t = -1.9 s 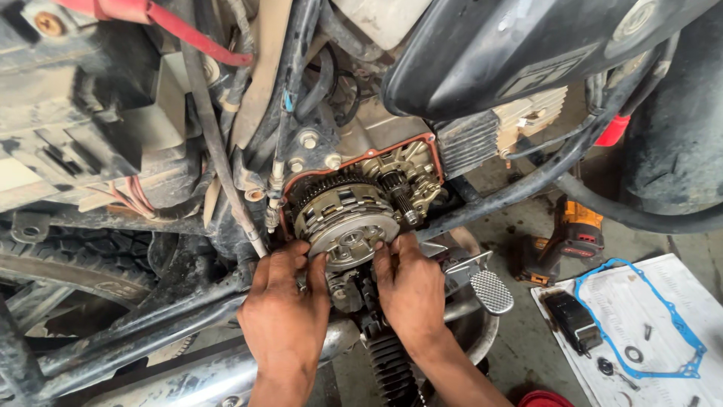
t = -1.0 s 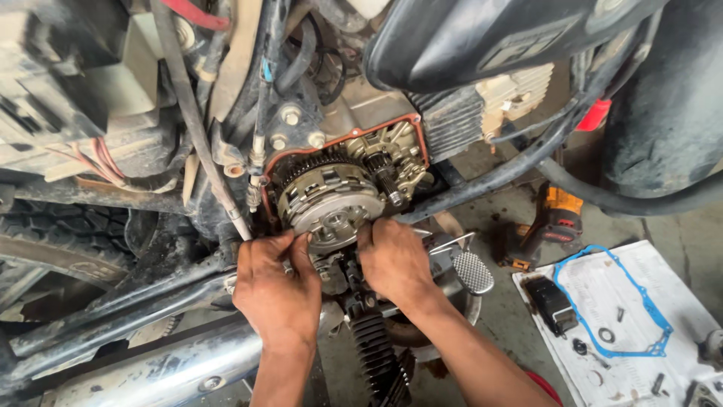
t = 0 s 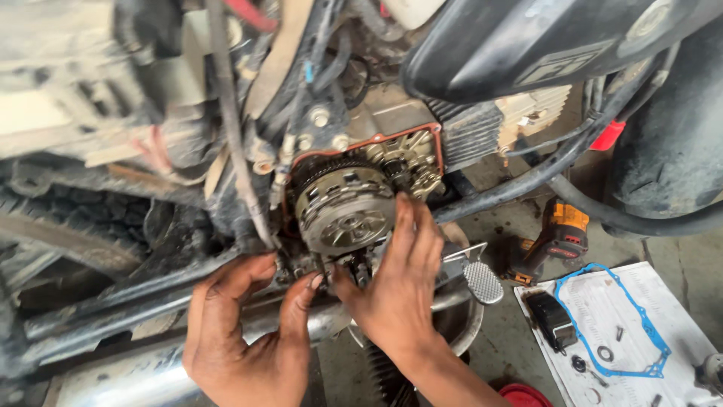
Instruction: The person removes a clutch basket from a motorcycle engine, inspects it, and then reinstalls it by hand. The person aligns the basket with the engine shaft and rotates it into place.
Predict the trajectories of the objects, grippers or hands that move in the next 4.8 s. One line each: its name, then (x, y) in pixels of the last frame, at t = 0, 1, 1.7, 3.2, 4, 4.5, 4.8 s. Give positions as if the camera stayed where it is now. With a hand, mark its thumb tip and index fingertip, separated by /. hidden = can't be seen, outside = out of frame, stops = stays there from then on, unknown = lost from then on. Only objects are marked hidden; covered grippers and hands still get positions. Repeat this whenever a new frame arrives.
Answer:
round metal clutch basket assembly: (345, 209) (358, 198) (358, 197) (357, 199) (353, 201) (359, 194) (359, 195)
left hand: (309, 273)/(264, 253) (255, 313)/(213, 299) (268, 311)/(230, 298) (327, 223)/(338, 194) (318, 245)/(294, 217) (315, 211)/(318, 203) (314, 205)/(314, 200)
right hand: (338, 266)/(402, 193) (328, 227)/(418, 194) (332, 211)/(407, 189) (369, 254)/(407, 185) (330, 237)/(413, 198) (326, 221)/(415, 195) (330, 226)/(415, 187)

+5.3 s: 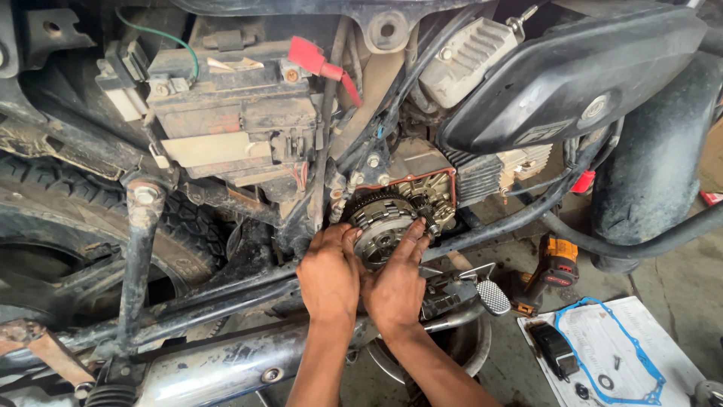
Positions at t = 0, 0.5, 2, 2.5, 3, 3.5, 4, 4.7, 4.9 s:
round metal clutch basket assembly: (383, 227) (380, 226) (381, 231) (369, 237) (376, 233) (371, 228) stops
left hand: (349, 229)/(344, 227) (354, 250)/(344, 242) (358, 226)/(366, 221) (361, 219)/(357, 218) (377, 218)/(360, 214) (361, 232)/(352, 217) (354, 248)/(345, 230) (354, 240)/(337, 225) (351, 238)/(335, 235)
right hand: (355, 257)/(429, 221) (357, 254)/(426, 218) (376, 256)/(387, 243) (368, 264)/(363, 266) (345, 242)/(375, 246) (344, 239)/(400, 244) (353, 237)/(406, 243) (376, 252)/(368, 256) (381, 259)/(378, 267)

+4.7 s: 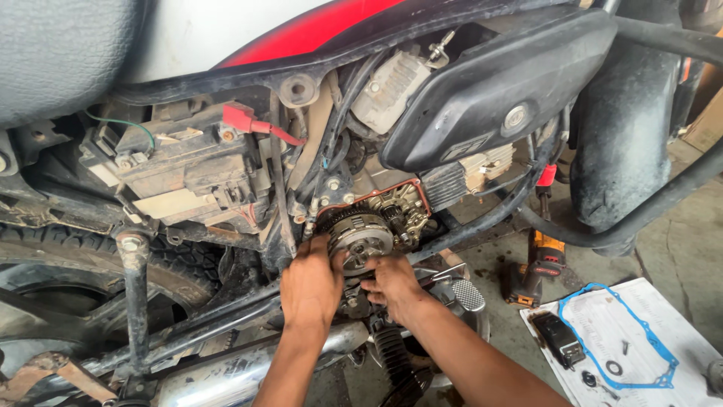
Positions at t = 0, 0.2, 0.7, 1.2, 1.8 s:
left hand: (341, 252)/(325, 239) (339, 250)/(325, 249) (344, 243)/(329, 250) (352, 236)/(329, 242) (370, 231)/(341, 236)
right hand: (370, 260)/(363, 263) (377, 265)/(374, 273) (366, 265)/(361, 274) (372, 267)/(375, 270) (336, 278)/(338, 284)

